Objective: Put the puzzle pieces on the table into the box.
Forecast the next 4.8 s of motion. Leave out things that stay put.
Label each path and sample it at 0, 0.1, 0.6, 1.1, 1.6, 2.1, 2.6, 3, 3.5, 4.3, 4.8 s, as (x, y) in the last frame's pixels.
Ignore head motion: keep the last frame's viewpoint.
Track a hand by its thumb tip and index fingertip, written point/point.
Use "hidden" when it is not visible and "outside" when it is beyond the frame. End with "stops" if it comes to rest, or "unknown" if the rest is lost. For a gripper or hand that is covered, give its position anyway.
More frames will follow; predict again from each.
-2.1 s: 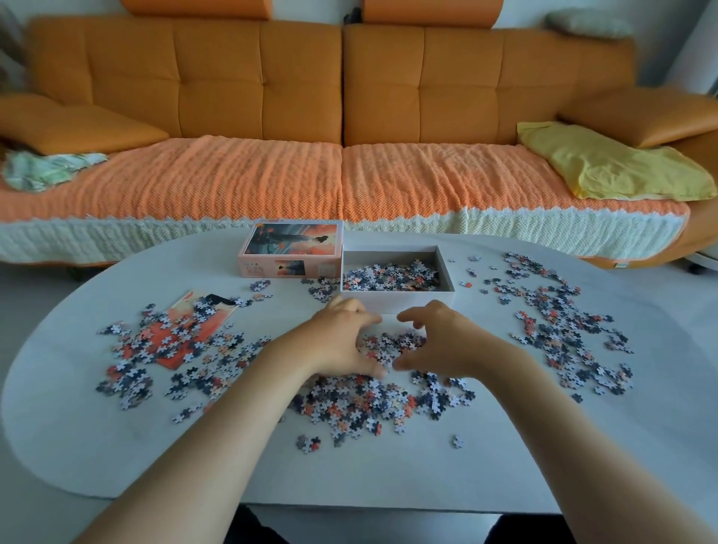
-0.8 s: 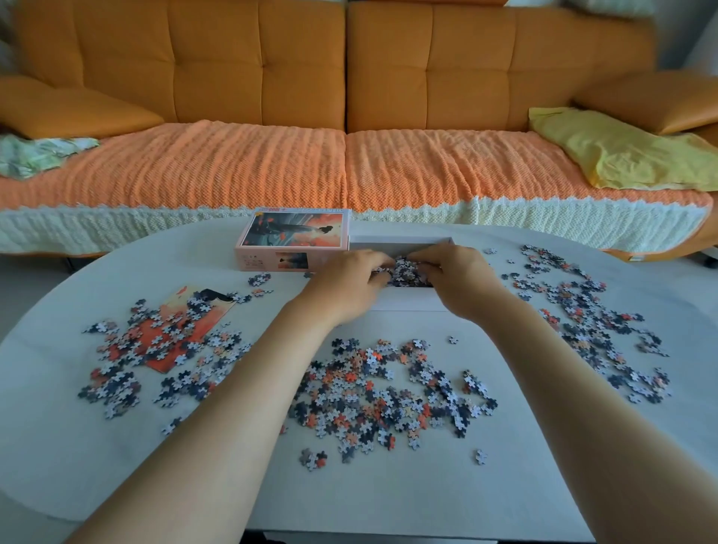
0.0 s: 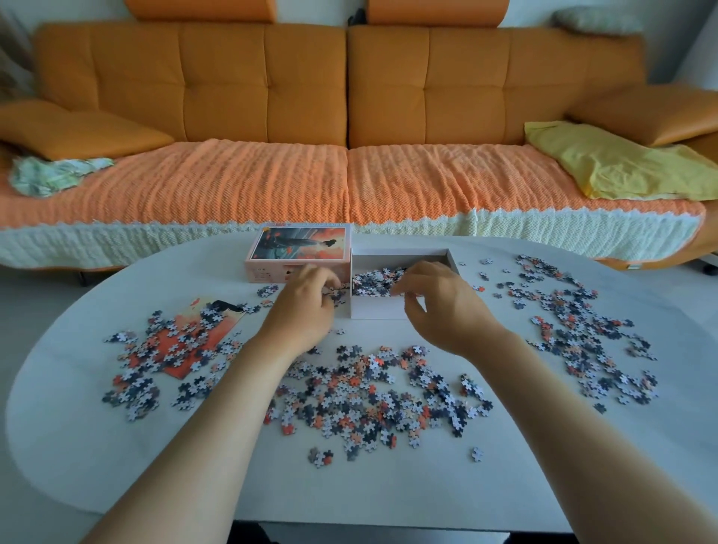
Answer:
open white puzzle box: (398, 283) (398, 283) (398, 283) (398, 283) (398, 283) (398, 283) (398, 283) (405, 284) (407, 302) stops
handful of puzzle pieces: hidden hidden (384, 393) (396, 381) (403, 365) (399, 349) (407, 280) (401, 281) hidden hidden hidden
handful of puzzle pieces: hidden hidden hidden hidden hidden hidden hidden hidden hidden (414, 384) (411, 369)
left hand: (323, 296)/(338, 283) (336, 319)/(335, 292) (373, 459)/(370, 347) (416, 408)/(400, 332) (397, 373)/(395, 326) (394, 346)/(397, 339) (392, 276)/(393, 271) (387, 286)/(391, 274) (381, 327)/(386, 298) (417, 420)/(403, 334) (403, 378)/(406, 355)
right hand: (410, 294)/(393, 292) (404, 312)/(388, 311) (416, 387)/(424, 336) (412, 349)/(401, 338) (410, 378)/(417, 328) (410, 349)/(407, 341) (431, 271)/(424, 268) (427, 282)/(412, 279) (433, 320)/(412, 312) (429, 413)/(423, 346) (417, 384)/(413, 352)

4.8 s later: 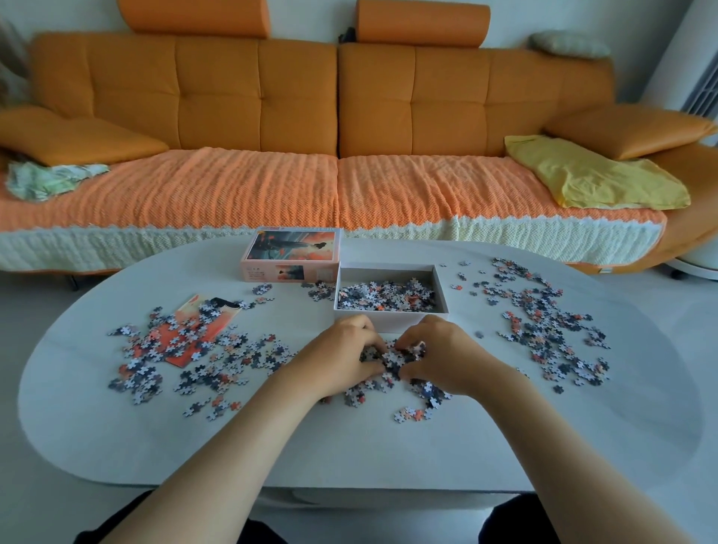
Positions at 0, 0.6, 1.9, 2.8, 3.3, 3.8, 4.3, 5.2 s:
handful of puzzle pieces: (393, 357) (383, 353) (379, 295) hidden hidden hidden hidden hidden
handful of puzzle pieces: hidden hidden hidden (415, 375) (406, 367) (390, 362) (394, 360) (386, 306)
left hand: (386, 364)/(388, 345) (385, 369)/(380, 336) (376, 296)/(371, 309) (432, 407)/(417, 344) (411, 383)/(410, 343) (386, 379)/(386, 332) (392, 386)/(389, 325) (385, 311)/(388, 306)
right hand: (398, 369)/(395, 342) (388, 370)/(387, 328) (397, 295)/(381, 302) (435, 360)/(407, 350) (413, 388)/(412, 348) (446, 383)/(433, 366) (412, 401)/(409, 337) (396, 315)/(390, 312)

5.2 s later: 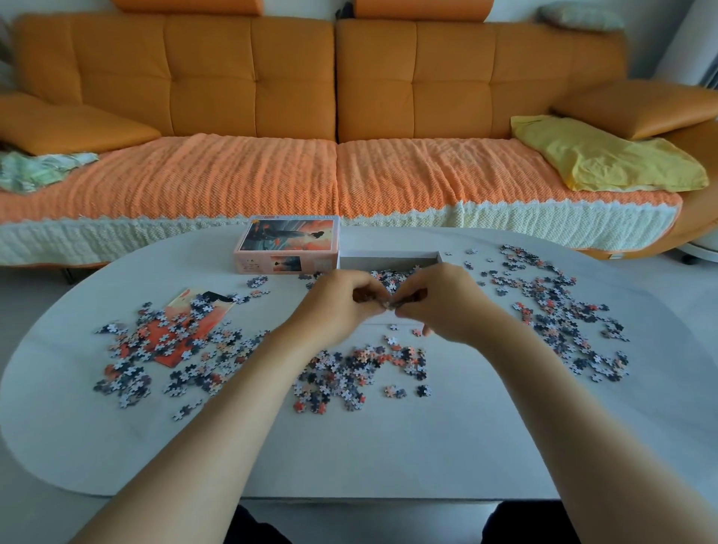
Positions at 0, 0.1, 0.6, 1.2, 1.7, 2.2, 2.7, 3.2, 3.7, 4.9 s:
handful of puzzle pieces: (388, 299) (389, 284) (387, 284) hidden hidden hidden hidden hidden hidden hidden
handful of puzzle pieces: hidden hidden hidden (367, 355) (383, 358) (367, 359) (381, 354) (378, 352) (387, 273) hidden
left hand: (387, 305)/(391, 299) (384, 284)/(388, 279) (372, 282)/(379, 277) (372, 371)/(370, 327) (389, 369)/(382, 317) (356, 382)/(362, 325) (388, 377)/(385, 332) (380, 363)/(384, 345) (385, 281)/(392, 270) (565, 360)/(544, 299)
right hand: (400, 309)/(393, 306) (404, 287)/(397, 283) (407, 277)/(392, 274) (401, 351)/(377, 347) (415, 345)/(393, 334) (412, 353)/(395, 337) (382, 376)/(387, 345) (385, 361)/(385, 352) (393, 279)/(392, 273) (564, 337)/(564, 305)

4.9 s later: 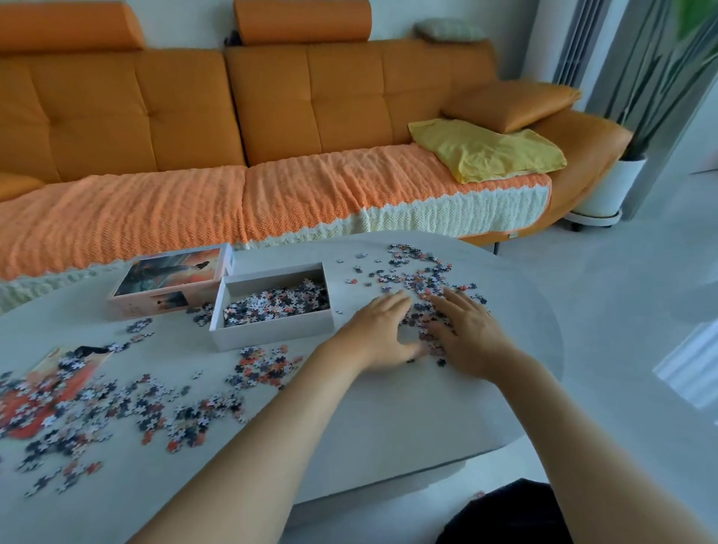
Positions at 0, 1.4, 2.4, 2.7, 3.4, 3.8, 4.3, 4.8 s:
handful of puzzle pieces: (424, 323) (278, 384) (263, 387) (242, 394) (262, 372) (260, 292) hidden hidden
left hand: (428, 342)/(411, 290) (286, 420)/(260, 345) (264, 436)/(247, 353) (255, 438)/(234, 351) (260, 380)/(265, 363) (253, 292)/(258, 289) (257, 308)/(262, 297) (305, 368)/(305, 344)
right hand: (431, 320)/(431, 291) (299, 362)/(294, 345) (274, 399)/(291, 347) (250, 396)/(252, 346) (273, 376)/(268, 368) (270, 294)/(266, 291) (332, 278)/(311, 273) (352, 336)/(328, 331)

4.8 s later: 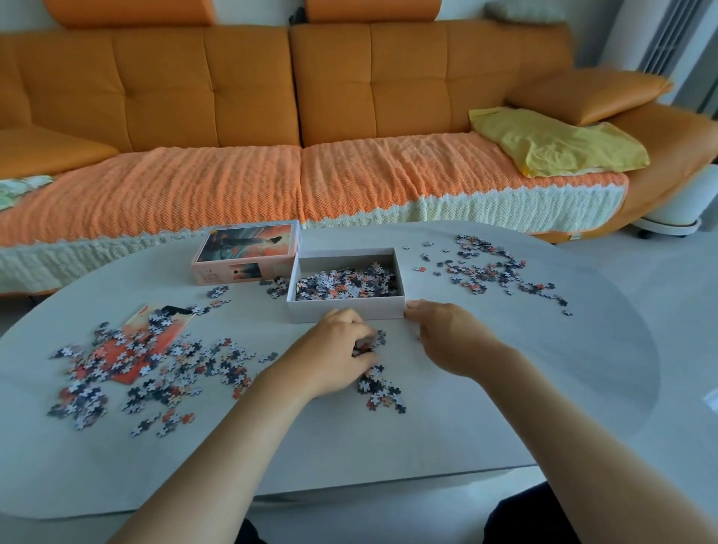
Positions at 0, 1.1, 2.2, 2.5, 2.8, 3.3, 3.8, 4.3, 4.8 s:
handful of puzzle pieces: hidden (336, 363) (344, 342) (340, 283) (341, 281) hidden hidden hidden hidden
handful of puzzle pieces: hidden hidden hidden hidden hidden hidden hidden (344, 357) (369, 368)
left hand: (382, 351)/(380, 327) (344, 398)/(332, 321) (338, 347)/(341, 327) (332, 291)/(333, 273) (333, 278)/(334, 255) (338, 303)/(338, 283) (332, 304)/(335, 290) (359, 375)/(349, 322) (386, 378)/(385, 343)
right hand: (428, 324)/(401, 317) (359, 357)/(346, 324) (357, 347)/(352, 338) (358, 290)/(355, 284) (363, 281)/(350, 268) (343, 304)/(340, 284) (364, 289)/(346, 287) (392, 351)/(349, 352) (426, 341)/(395, 325)

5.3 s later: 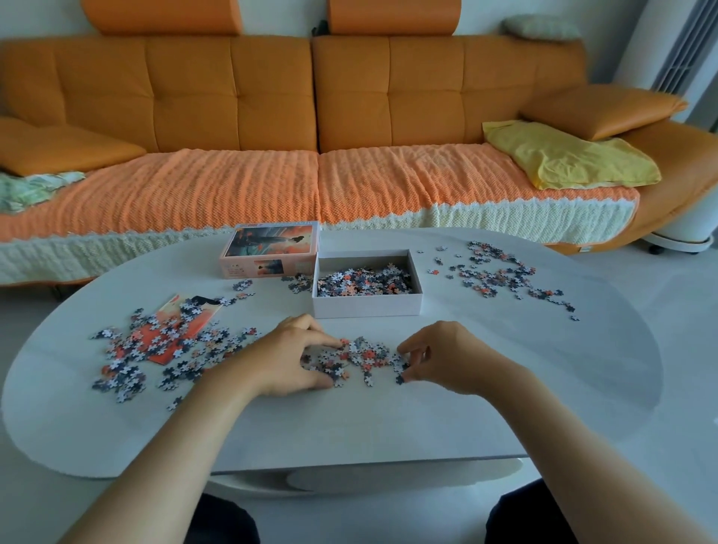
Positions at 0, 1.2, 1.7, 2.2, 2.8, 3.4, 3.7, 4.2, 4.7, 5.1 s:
handful of puzzle pieces: (357, 358) (355, 341) (359, 266) (346, 290) hidden hidden hidden hidden hidden hidden
handful of puzzle pieces: hidden hidden hidden hidden (350, 354) (352, 349) (354, 348) (349, 338) (351, 277) (356, 278)
left hand: (338, 380)/(349, 336) (354, 348)/(352, 338) (360, 274)/(356, 267) (346, 296)/(347, 285) (344, 361)/(350, 332) (346, 358)/(341, 314) (352, 359)/(356, 326) (350, 343)/(355, 336) (351, 280)/(351, 273) (353, 277)/(357, 265)
right hand: (401, 378)/(400, 352) (360, 349)/(362, 342) (364, 273)/(366, 270) (370, 289)/(356, 290) (376, 334)/(349, 337) (365, 350)/(364, 325) (362, 361)/(360, 338) (357, 351)/(358, 350) (368, 278)/(367, 277) (371, 273)/(360, 275)

